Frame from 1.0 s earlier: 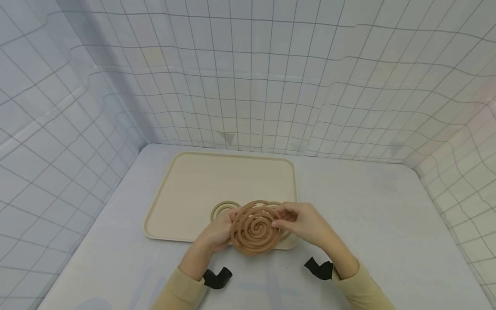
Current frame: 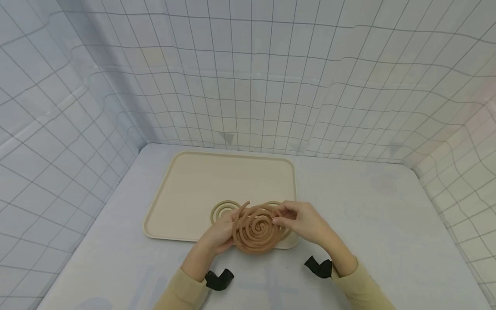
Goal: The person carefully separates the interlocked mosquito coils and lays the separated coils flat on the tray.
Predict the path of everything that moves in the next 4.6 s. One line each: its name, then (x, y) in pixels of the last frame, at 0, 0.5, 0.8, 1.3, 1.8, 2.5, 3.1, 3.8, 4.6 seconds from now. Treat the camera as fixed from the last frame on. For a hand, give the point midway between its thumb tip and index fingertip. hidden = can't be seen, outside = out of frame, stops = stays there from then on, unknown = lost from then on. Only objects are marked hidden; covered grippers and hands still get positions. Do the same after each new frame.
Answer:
brown spiral mosquito coil: (260, 227) (260, 228) (263, 226) (268, 243) (275, 249) (272, 231) (278, 237) (275, 233) (278, 233)
left hand: (247, 212) (250, 217) (249, 214) (256, 224) (251, 223) (245, 220) (246, 228) (243, 223) (241, 225)
right hand: (264, 221) (262, 221) (266, 221) (267, 234) (268, 232) (270, 221) (267, 220) (266, 218) (273, 216)

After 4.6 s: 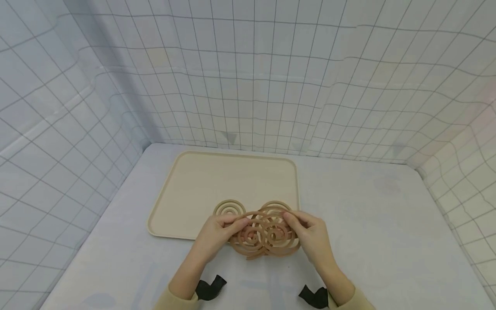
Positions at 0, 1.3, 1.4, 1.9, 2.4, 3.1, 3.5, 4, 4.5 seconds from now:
brown spiral mosquito coil: (250, 235) (250, 245) (250, 241) (245, 233) (245, 244) (241, 236) (238, 233) (243, 240) (243, 255)
brown spiral mosquito coil: (279, 232) (282, 241) (280, 237) (282, 229) (283, 246) (281, 239) (281, 236) (287, 238) (287, 244)
left hand: (243, 224) (249, 227) (247, 224) (236, 215) (242, 224) (237, 218) (229, 214) (226, 225) (240, 232)
right hand: (275, 215) (265, 226) (266, 223) (277, 213) (268, 228) (269, 220) (276, 215) (280, 214) (276, 222)

